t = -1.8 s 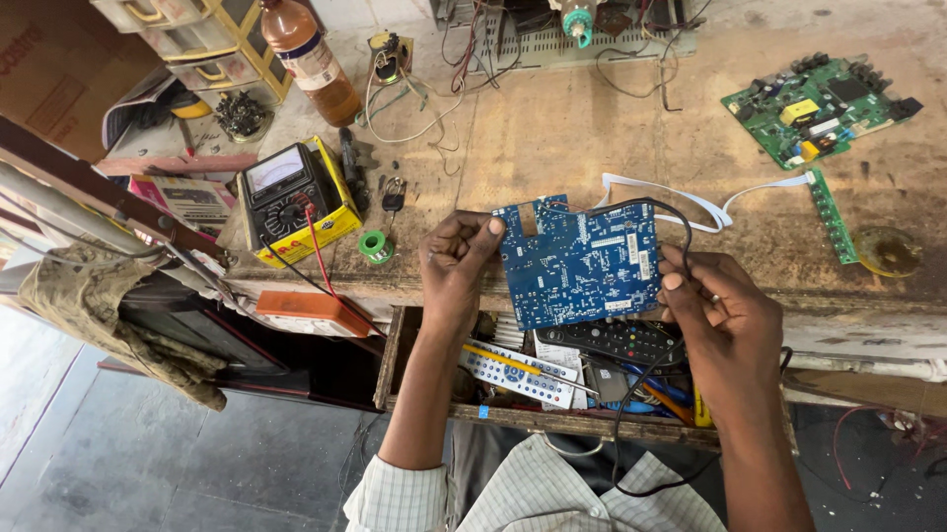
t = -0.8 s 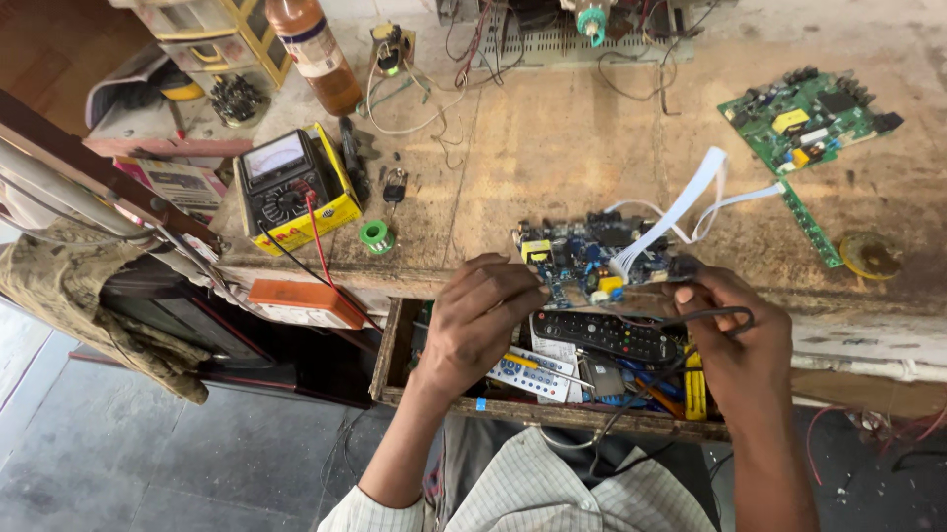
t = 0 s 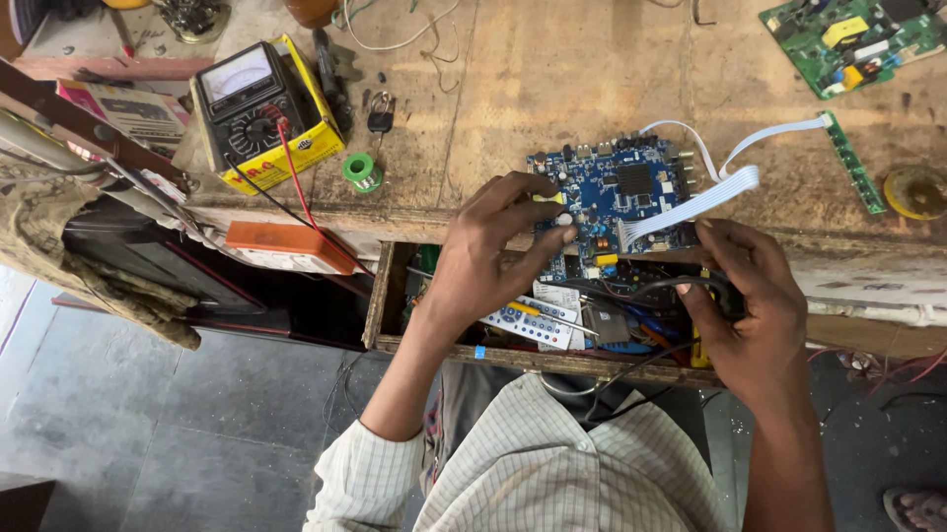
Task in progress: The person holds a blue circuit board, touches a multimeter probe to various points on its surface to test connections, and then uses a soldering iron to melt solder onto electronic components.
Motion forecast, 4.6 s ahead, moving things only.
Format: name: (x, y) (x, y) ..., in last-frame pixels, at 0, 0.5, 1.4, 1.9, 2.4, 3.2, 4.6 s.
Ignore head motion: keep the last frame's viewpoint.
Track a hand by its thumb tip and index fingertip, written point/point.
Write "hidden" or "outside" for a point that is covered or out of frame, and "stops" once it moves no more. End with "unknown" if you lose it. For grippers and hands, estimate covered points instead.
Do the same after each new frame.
left hand: (566, 238)/(555, 210) (585, 293)/(569, 210) (603, 302)/(619, 270) (641, 320)/(648, 302) (390, 293)/(366, 279) (467, 335)/(461, 332) (487, 450)/(479, 454)
right hand: (685, 285)/(703, 226) (685, 291)/(705, 235) (694, 277)/(703, 221) (695, 225)/(698, 185) (725, 316)/(740, 280) (573, 338)/(575, 324) (656, 434)/(633, 404)

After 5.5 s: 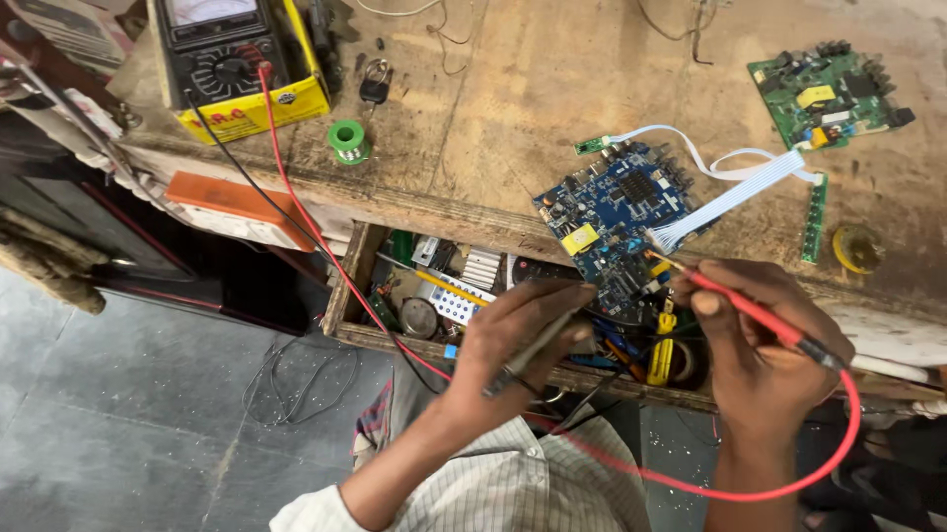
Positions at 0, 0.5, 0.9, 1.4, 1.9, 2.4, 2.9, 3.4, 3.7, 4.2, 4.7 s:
red multimeter probe: (740, 303) (696, 302) (704, 304) (697, 292) (678, 275) (686, 279) (694, 285) (686, 286) (680, 281) (682, 274) (692, 296)
grey multimeter probe with black lead: (533, 350) (561, 359) (557, 355) (554, 349) (555, 342) (558, 346) (543, 329) (536, 324) (537, 323) (551, 317) (523, 321)
left hand: (579, 331)/(591, 282) (595, 332)/(596, 288) (584, 332)/(588, 290) (585, 325)/(589, 288) (574, 338)/(580, 293) (582, 331)/(586, 297) (582, 317)/(585, 279) (582, 307)/(585, 277) (582, 309)/(584, 279) (589, 308)/(589, 284) (571, 311)/(578, 294)
right hand: (697, 283)/(707, 269) (668, 301)/(670, 275) (663, 296)/(668, 277) (655, 288)/(660, 270) (655, 275)/(655, 272) (658, 276)/(658, 271) (655, 284)/(654, 271) (649, 286)/(649, 274) (643, 284)/(643, 270) (641, 276)/(645, 272) (663, 296)/(661, 279)

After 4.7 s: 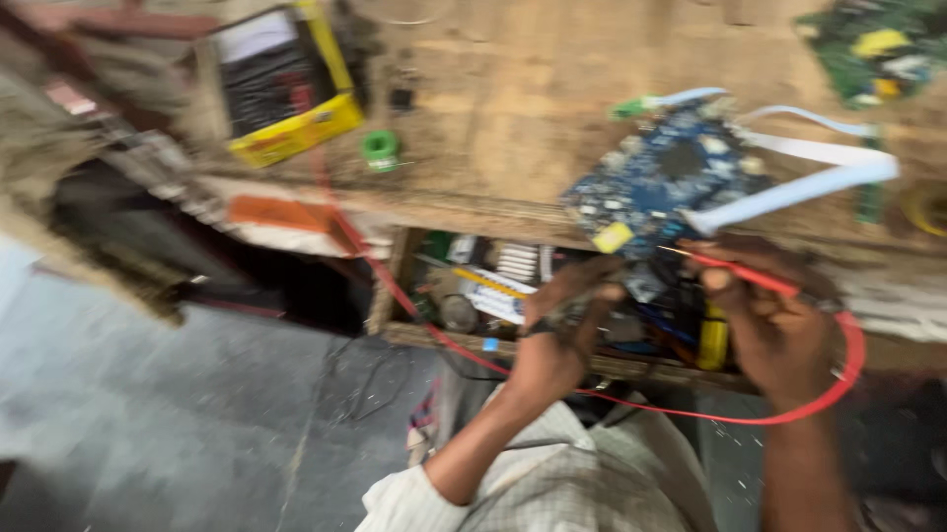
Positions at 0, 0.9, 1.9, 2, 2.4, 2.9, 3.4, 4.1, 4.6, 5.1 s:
blue circuit board with ribbon cables: (656, 180) (687, 190) (689, 196) (685, 198) (659, 202) (641, 201) (639, 201) (648, 218) stops
red multimeter probe: (747, 275) (751, 307) (765, 344) (737, 376) (708, 356) hidden hidden hidden hidden hidden
grey multimeter probe with black lead: (562, 310) (569, 304) (541, 284) (551, 272) (580, 284) (587, 301) (587, 300) (594, 321) (569, 323) (570, 321)
left hand: (612, 297)/(618, 280) (623, 287)/(616, 266) (609, 252)/(610, 214) (609, 246)/(614, 207) (622, 274)/(621, 223) (624, 288)/(613, 241) (624, 288)/(614, 240) (627, 308)/(632, 266) (618, 293)/(634, 259) (613, 291)/(634, 259)
right hand: (713, 277)/(712, 258) (723, 283)/(730, 253) (731, 331)/(716, 274) (721, 366)/(690, 313) (718, 313)/(711, 274) (702, 286)/(704, 256) (699, 289)/(701, 257) stops

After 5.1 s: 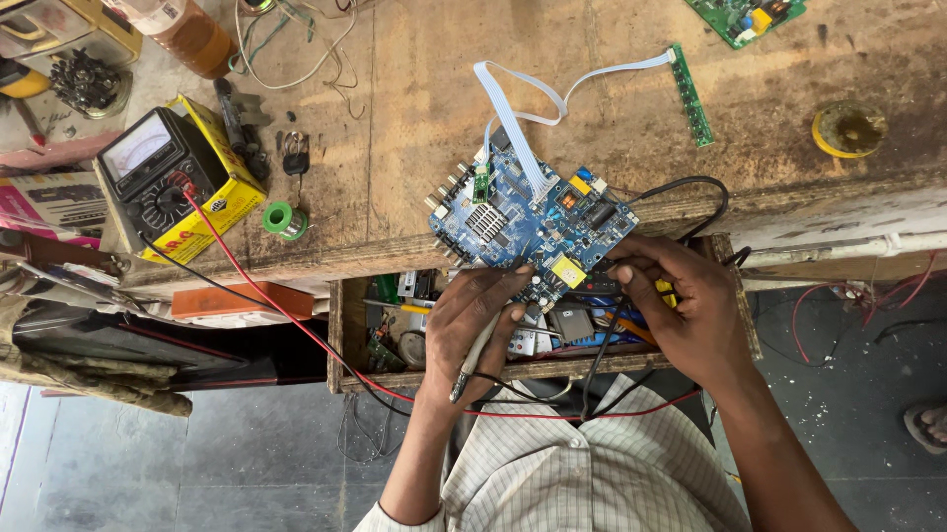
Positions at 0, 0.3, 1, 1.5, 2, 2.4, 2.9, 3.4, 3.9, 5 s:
grey multimeter probe with black lead: (478, 347) (479, 347) (478, 347) (480, 344) (495, 335) (507, 328) (507, 328) (499, 337) (534, 341) (541, 334)
left hand: (519, 304)/(525, 270) (519, 301)/(523, 269) (515, 296)/(519, 270) (512, 294)/(518, 267) (517, 290)/(524, 268) (521, 292)/(526, 264) (524, 292)/(520, 263) (523, 298)/(513, 270) (556, 314)/(542, 278) (570, 325)/(539, 283)
right hand: (623, 271)/(616, 247) (624, 272)/(616, 246) (624, 272)/(617, 248) (624, 272)/(617, 246) (622, 277)/(615, 248) (620, 278)/(616, 250) (621, 290)/(616, 253) (636, 307)/(628, 250) (638, 290)/(630, 223) (640, 296)/(643, 221)

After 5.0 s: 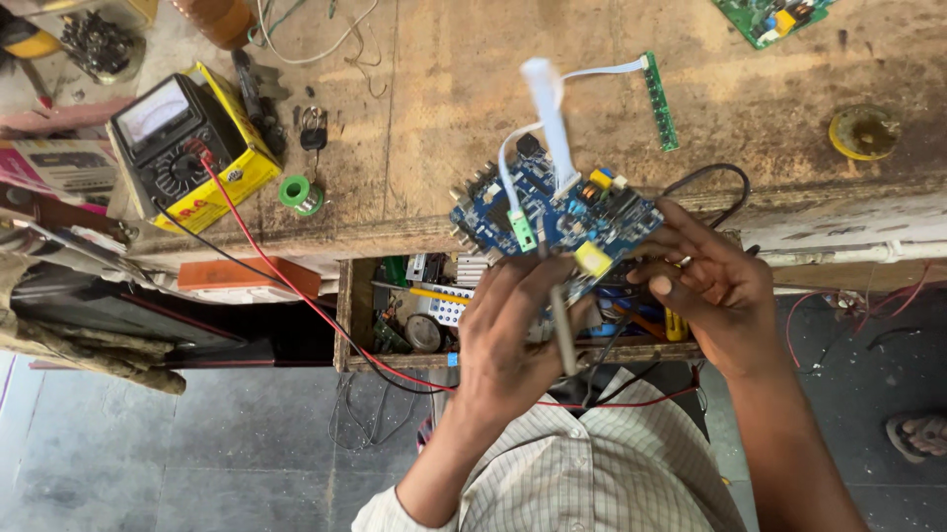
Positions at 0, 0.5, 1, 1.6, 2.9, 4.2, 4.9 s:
blue circuit board with ribbon cables: (555, 222) (528, 228) (548, 215) (566, 246) (582, 270) (561, 287) (562, 287)
grey multimeter probe with black lead: (559, 313) (497, 328) (476, 324) (448, 320) hidden (456, 266) (452, 279)
left hand: (588, 306)/(562, 261) (524, 310)/(490, 276) (518, 313)/(465, 259) (477, 287)/(469, 249) (509, 238)/(534, 234) (510, 248)/(524, 233) (502, 251)/(511, 236)
right hand: (657, 282)/(663, 207) (632, 329)/(630, 260) (625, 319)/(624, 239) (587, 233)/(566, 167) (618, 273)/(607, 209) outside outside

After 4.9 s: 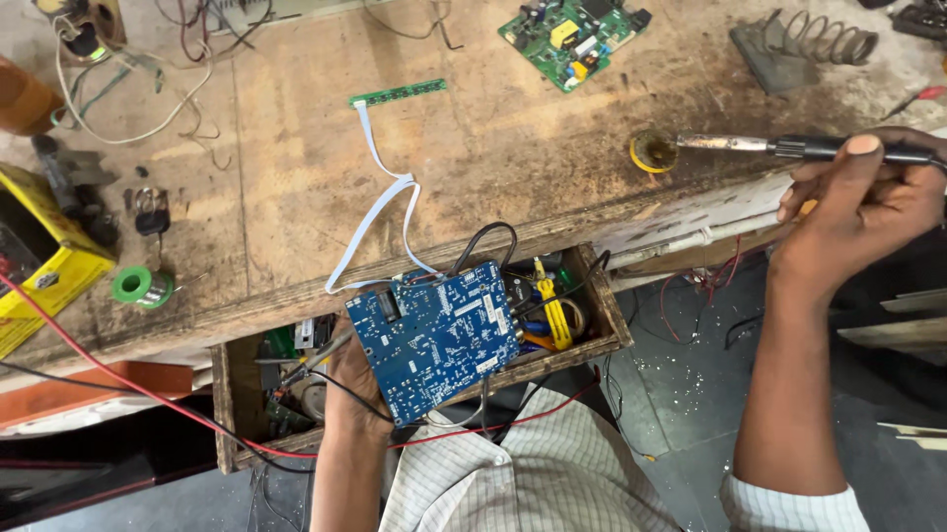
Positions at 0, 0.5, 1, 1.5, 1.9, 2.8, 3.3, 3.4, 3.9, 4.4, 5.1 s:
soldering iron: (792, 148) (791, 144) (656, 212) (505, 289) (502, 290) (501, 294) (506, 291) (506, 290) (502, 308) (514, 281) (515, 286)
right hand: (865, 148)/(860, 159) (866, 152)/(844, 161) (713, 223)/(704, 234) (556, 262)/(556, 273) (549, 260)/(553, 278) (547, 268)/(551, 287) (557, 262)/(558, 280) (556, 262)/(558, 282) (548, 297)/(550, 296) (563, 257)/(563, 270) (561, 266)/(558, 283)

